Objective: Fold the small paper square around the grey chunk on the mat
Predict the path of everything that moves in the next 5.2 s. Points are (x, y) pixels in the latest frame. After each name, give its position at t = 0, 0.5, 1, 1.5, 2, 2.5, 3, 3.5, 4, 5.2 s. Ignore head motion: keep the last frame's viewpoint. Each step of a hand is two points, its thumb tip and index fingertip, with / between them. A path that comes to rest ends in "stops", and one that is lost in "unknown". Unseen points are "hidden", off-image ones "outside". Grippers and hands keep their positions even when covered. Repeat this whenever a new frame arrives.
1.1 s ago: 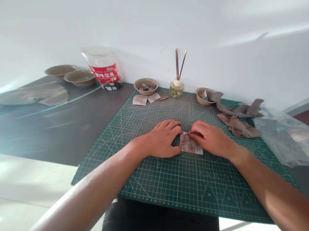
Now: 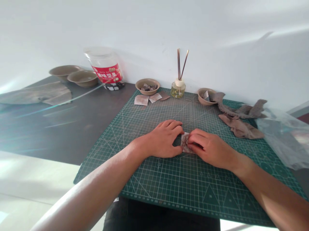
small dark grey chunk: (188, 142) (193, 141) (194, 138) (194, 134) (187, 147) (195, 137) (185, 144) (194, 134) (190, 149) (194, 134)
right hand: (191, 145)/(190, 148) (193, 144)/(192, 146) (191, 146)/(190, 147) (194, 139)/(193, 141) (193, 147)/(192, 148) (193, 141)/(193, 143) (191, 144)/(191, 146) (194, 139)/(196, 141) (192, 147)/(195, 149) (195, 141)/(196, 145)

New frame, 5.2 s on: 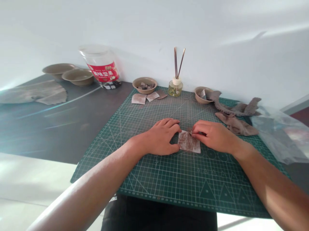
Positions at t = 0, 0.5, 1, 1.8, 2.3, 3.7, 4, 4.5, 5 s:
small dark grey chunk: (192, 133) (187, 145) (188, 136) (190, 137) (191, 143) (188, 139) (191, 133) (193, 141) (187, 147)
right hand: (193, 140)/(194, 143) (191, 145)/(191, 147) (189, 141)/(192, 144) (194, 140)/(195, 142) (191, 145)/(194, 148) (191, 143)/(192, 147) (193, 137)/(195, 140) (192, 144)/(195, 146) (190, 147)/(192, 149)

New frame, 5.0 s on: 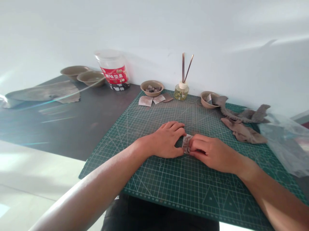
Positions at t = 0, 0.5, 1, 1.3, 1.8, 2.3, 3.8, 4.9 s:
small dark grey chunk: (190, 150) (194, 136) (196, 144) (193, 134) (190, 145) (195, 140) (189, 142) (191, 138)
right hand: (193, 150)/(194, 152) (195, 142)/(198, 145) (195, 146)/(199, 149) (194, 140)/(195, 141) (193, 145)/(195, 147) (193, 145)/(196, 147) (193, 145)/(195, 146) (194, 142)/(196, 144)

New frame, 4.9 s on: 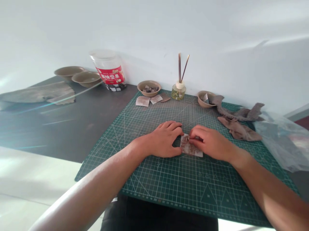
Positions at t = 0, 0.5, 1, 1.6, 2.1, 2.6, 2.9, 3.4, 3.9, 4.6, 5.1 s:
small dark grey chunk: (190, 138) (195, 148) (187, 144) (191, 152) (191, 134) (194, 151) (194, 141) (195, 132) (195, 133) (197, 138) (196, 137)
left hand: (182, 151)/(184, 138) (182, 151)/(184, 138) (181, 150)/(184, 138) (182, 151)/(184, 138) (181, 150)/(183, 138) (181, 151)/(184, 138) (181, 151)/(184, 138) (202, 141)/(199, 128) (197, 138)/(205, 131) (206, 147)/(202, 137) (204, 140)/(200, 142)
right hand: (193, 142)/(195, 144) (194, 151)/(198, 151) (193, 147)/(195, 149) (192, 150)/(195, 152) (193, 141)/(196, 144) (193, 150)/(197, 153) (194, 142)/(196, 144) (201, 131)/(203, 135) (200, 133)/(199, 133) (202, 138)/(194, 138) (199, 138)/(190, 134)

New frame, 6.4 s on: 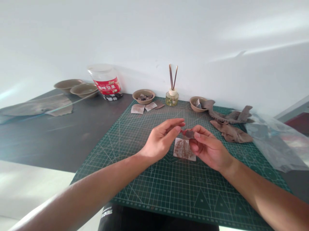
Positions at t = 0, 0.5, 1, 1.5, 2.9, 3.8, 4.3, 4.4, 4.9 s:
small dark grey chunk: (190, 135) (188, 137) (185, 138) (183, 138) (187, 140) (182, 148) (183, 149) (183, 150) (177, 146)
left hand: (180, 128)/(183, 121) (187, 134)/(188, 136) (191, 142)/(188, 138) (191, 141)/(187, 138) (181, 131)/(186, 132) (174, 154)/(177, 142) stops
right hand: (195, 134)/(195, 135) (190, 137)/(192, 142) (190, 137)/(193, 143) (186, 139)/(190, 144) (191, 139)/(193, 143) (187, 152)/(182, 151) (186, 152)/(183, 153) (186, 152)/(184, 154) (181, 149)/(180, 150)

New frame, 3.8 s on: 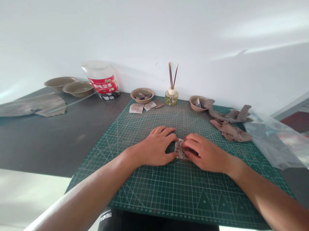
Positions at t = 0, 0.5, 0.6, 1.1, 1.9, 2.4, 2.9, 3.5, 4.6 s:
small dark grey chunk: (183, 149) (184, 150) (184, 150) (178, 146) (186, 143) (184, 159) (182, 143) (182, 153) (181, 151)
right hand: (188, 152)/(183, 151) (187, 153)/(185, 154) (187, 153)/(185, 155) (183, 149)/(181, 151) (188, 148)/(188, 151) (186, 159)/(186, 161) (187, 146)/(185, 149) (187, 153)/(186, 156) (186, 153)/(183, 154)

